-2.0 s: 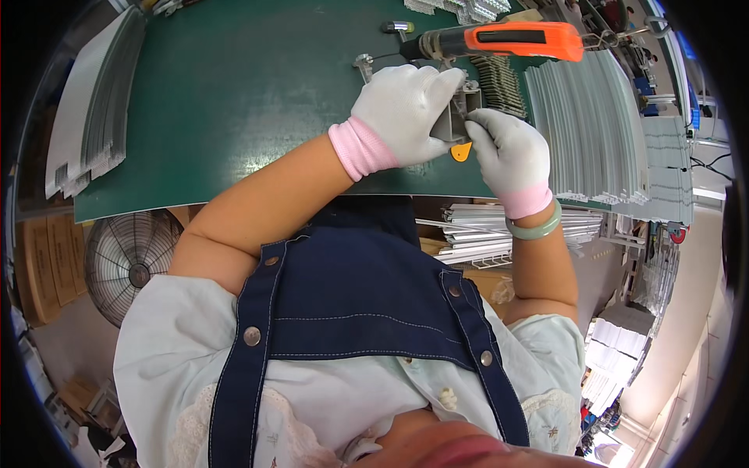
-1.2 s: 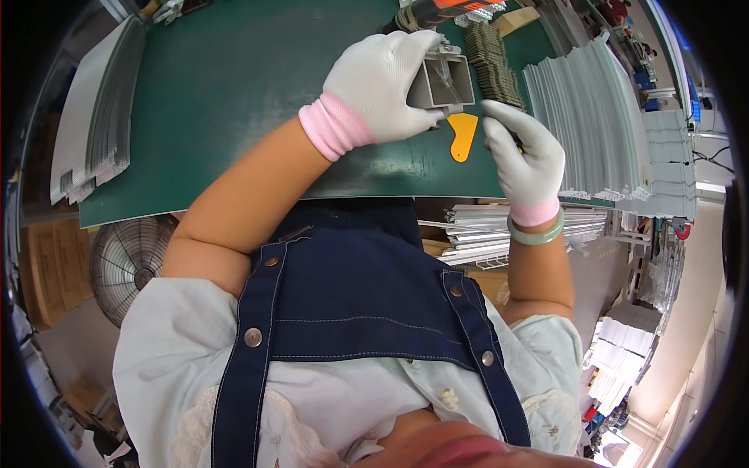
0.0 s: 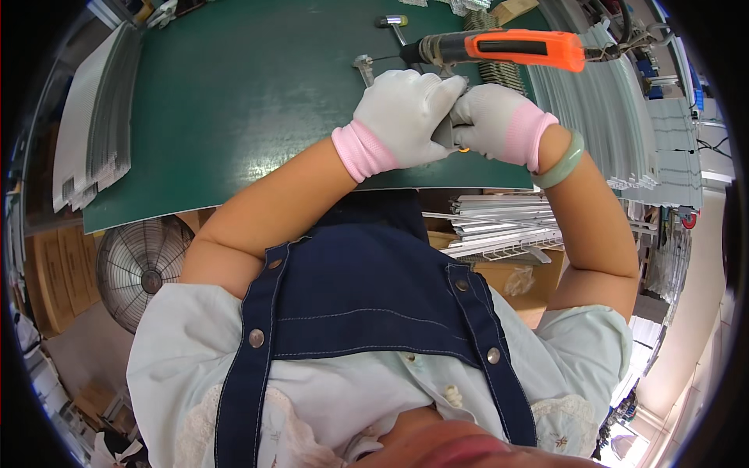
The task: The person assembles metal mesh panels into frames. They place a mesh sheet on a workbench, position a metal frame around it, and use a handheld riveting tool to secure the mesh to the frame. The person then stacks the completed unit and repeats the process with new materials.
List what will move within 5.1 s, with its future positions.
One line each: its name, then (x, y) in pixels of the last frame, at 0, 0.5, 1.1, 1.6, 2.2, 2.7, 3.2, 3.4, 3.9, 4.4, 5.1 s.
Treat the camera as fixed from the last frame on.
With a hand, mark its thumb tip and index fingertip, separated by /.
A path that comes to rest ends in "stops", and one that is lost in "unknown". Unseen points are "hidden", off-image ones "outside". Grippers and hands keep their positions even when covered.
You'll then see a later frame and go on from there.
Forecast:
gray and orange riveting tool: (459, 82) (462, 87) (462, 89) (452, 79) (516, 175) hidden hidden hidden hidden hidden hidden
fine notched metal mesh sheet: (81, 115) (81, 115) (81, 115) (81, 115) (81, 115) (81, 115) (81, 115) (81, 115) (93, 101) hidden (300, 99)
left hand: (448, 140)/(461, 86) (450, 134)/(458, 77) (453, 134)/(459, 74) (448, 113)/(455, 41) (488, 241)/(541, 141) (568, 256)/(620, 182) (421, 175)/(430, 120) (113, 104)/(97, 98) (67, 177)/(55, 180) (28, 178)/(32, 172) unknown
right hand: (455, 138)/(458, 143) (466, 123)/(457, 117) (476, 125)/(473, 112) (516, 115)/(523, 90) (565, 95)/(539, 57) (648, 95)/(624, 49) (525, 62)/(504, 43) (466, 117)/(464, 109) (415, 117)/(431, 100) (413, 119)/(427, 101) (323, 144)/(319, 108)

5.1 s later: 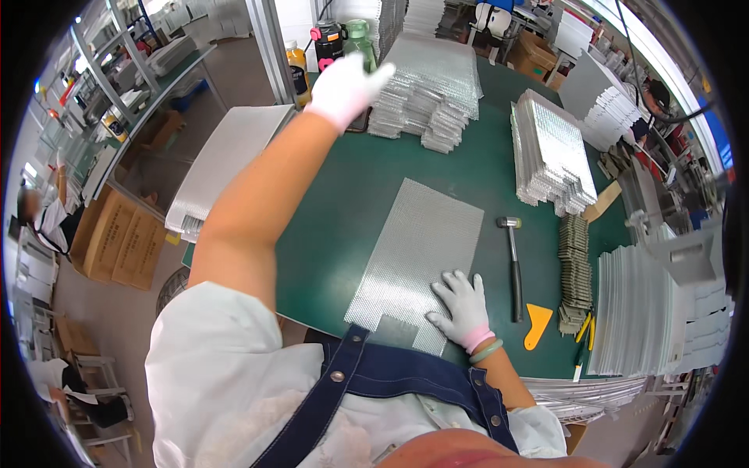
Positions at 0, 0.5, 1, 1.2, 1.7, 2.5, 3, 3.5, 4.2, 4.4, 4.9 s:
notched expanded metal mesh sheet: (431, 68) (444, 44) (445, 49) (439, 54) (430, 61) (444, 59) (458, 112) (423, 272) stops
left hand: (391, 70)/(364, 72) (401, 22)/(399, 18) (407, 35)/(401, 31) (388, 46)/(389, 42) (388, 40)/(386, 45) (393, 70)/(389, 79) (399, 79)/(402, 81) (386, 259)/(366, 240) (385, 276)/(365, 260) (387, 277)/(365, 266) (387, 272)/(394, 251)
right hand: (430, 317)/(437, 286) (430, 317)/(438, 287) (434, 315)/(442, 288) (435, 316)/(443, 289) (511, 109)/(497, 120) (506, 57)/(501, 54) (532, 172)/(533, 165) (453, 306)/(471, 304) (447, 316)/(464, 316) (448, 315)/(464, 317) (449, 315)/(481, 310)

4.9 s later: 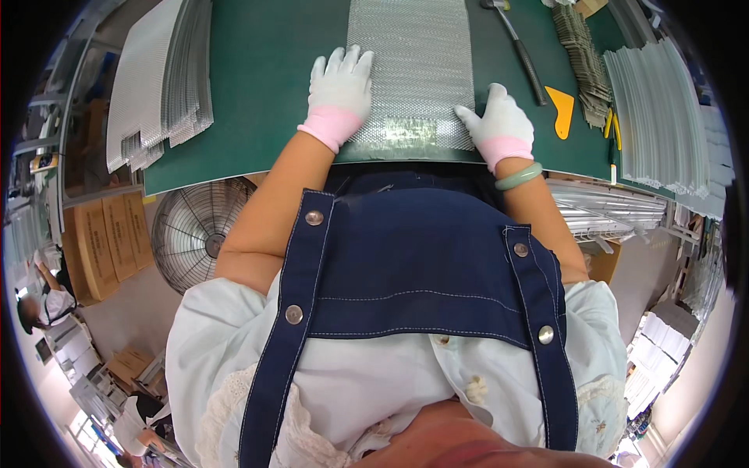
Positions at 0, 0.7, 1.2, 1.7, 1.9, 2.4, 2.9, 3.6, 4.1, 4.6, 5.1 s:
notched expanded metal mesh sheet: outside outside outside outside outside hidden (443, 22) (412, 70) (411, 72) (410, 61) (422, 72)
left hand: (370, 78)/(368, 52) (383, 56)/(371, 18) (389, 46)/(369, 21) (390, 52)/(369, 24) (389, 57)/(371, 22) (391, 60)/(374, 16) (376, 16)/(397, 9) (383, 75)/(340, 64) (378, 69)/(337, 67) (378, 72)/(337, 69) (397, 102)/(354, 75)
right hand: (461, 109)/(495, 99) (417, 47)/(453, 20) outside outside outside unknown

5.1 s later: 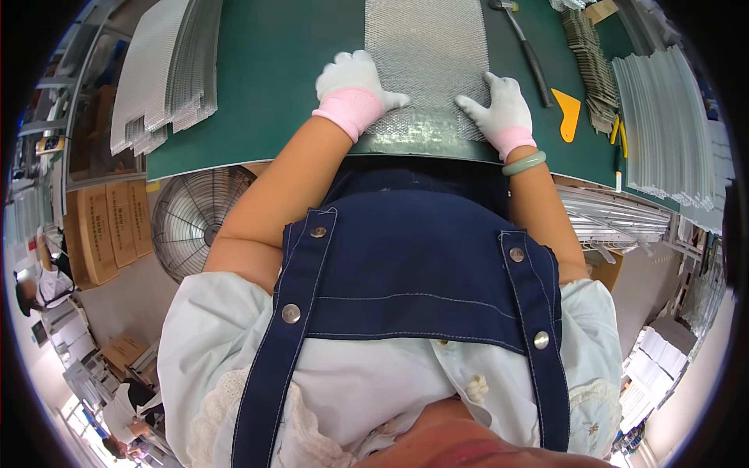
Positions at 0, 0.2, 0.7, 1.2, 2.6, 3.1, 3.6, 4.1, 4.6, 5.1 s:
fine notched metal mesh sheet: hidden hidden hidden hidden (424, 90) (421, 85) (430, 78) (438, 72) (433, 74) (438, 96)
notched expanded metal mesh sheet: (426, 68) (425, 65) (434, 58) (440, 66) (424, 97) (422, 91) (429, 95) (439, 79) (434, 80) (439, 99)
olive-gray latch plate: hidden hidden hidden (590, 107) (425, 172) (421, 167) (433, 167) (430, 152) (440, 159) (446, 176)
left hand: (399, 96)/(357, 68) (409, 105)/(387, 88) (416, 155)/(398, 126) (407, 163)/(394, 144) (390, 151)/(400, 156) (401, 167)/(406, 172) (409, 175)/(407, 191) (425, 115)/(438, 80) (443, 130)/(437, 83) (435, 137)/(449, 105)
right hand: (468, 92)/(487, 72) (457, 98)/(477, 92) (492, 130)/(496, 113) (577, 114)/(607, 114) (438, 166)/(427, 165) (465, 153)/(451, 153) (478, 162)/(446, 175) (437, 143)/(417, 152) (447, 150)/(429, 164) (451, 163)/(432, 179)

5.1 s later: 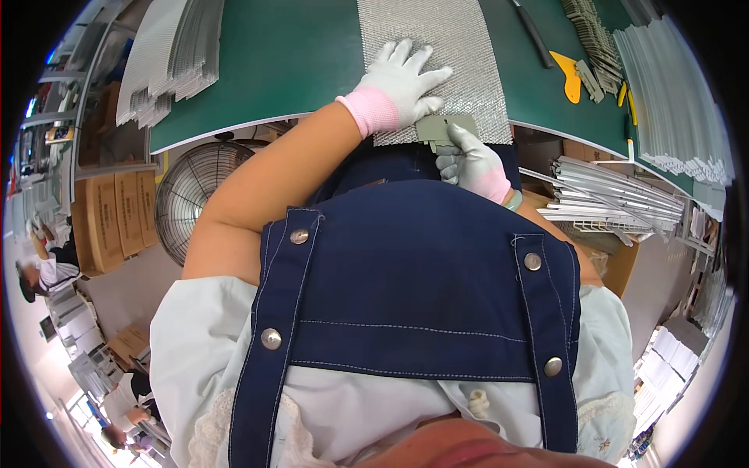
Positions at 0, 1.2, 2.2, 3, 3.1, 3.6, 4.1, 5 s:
notched expanded metal mesh sheet: (435, 56) (427, 38) stops
olive-gray latch plate: (446, 129) hidden (427, 107) stops
bendable aluminum frame strip: hidden (607, 194) (622, 171) (623, 193) (630, 197) (554, 225) (442, 191) (442, 180)
left hand: (435, 97)/(447, 65) (451, 141)/(466, 121) (509, 141)/(504, 130) (620, 181)/(620, 160) (621, 186)/(624, 170) unknown
right hand: (452, 122)/(435, 141) (542, 175)/(539, 159) (634, 184)/(635, 158) (616, 179)/(648, 164) (625, 196)/(641, 194) (653, 214)/(651, 200) (541, 128)/(572, 75) (506, 131)/(498, 123)

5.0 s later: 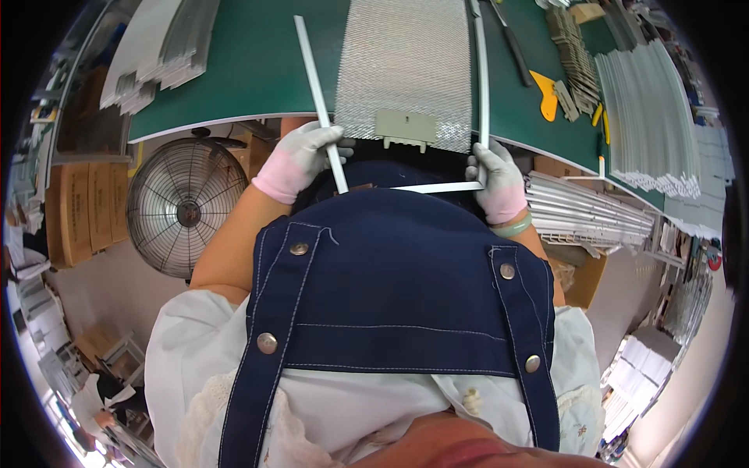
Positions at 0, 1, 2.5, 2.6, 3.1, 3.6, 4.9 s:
notched expanded metal mesh sheet: (406, 64) (406, 64) (397, 82) (396, 83) (395, 77) (394, 87) (399, 98)
olive-gray latch plate: (405, 126) (405, 126) (407, 141) (404, 141) (392, 140) (392, 150) (397, 154)
bendable aluminum frame strip: (415, 188) (403, 187) (400, 174) (398, 173) (391, 173) (394, 174) (397, 176)
left hand: (338, 126)/(342, 129) (344, 145)/(348, 134) (345, 129)/(349, 121) (343, 131)/(350, 124) (328, 133)/(335, 129) (330, 131)/(337, 131) (356, 178)/(357, 133)
right hand: (480, 145)/(473, 137) (466, 136)/(461, 138) (465, 132)/(456, 124) (465, 130)/(457, 124) (450, 138)/(441, 131) (449, 146)/(439, 136) (446, 149)/(437, 146)

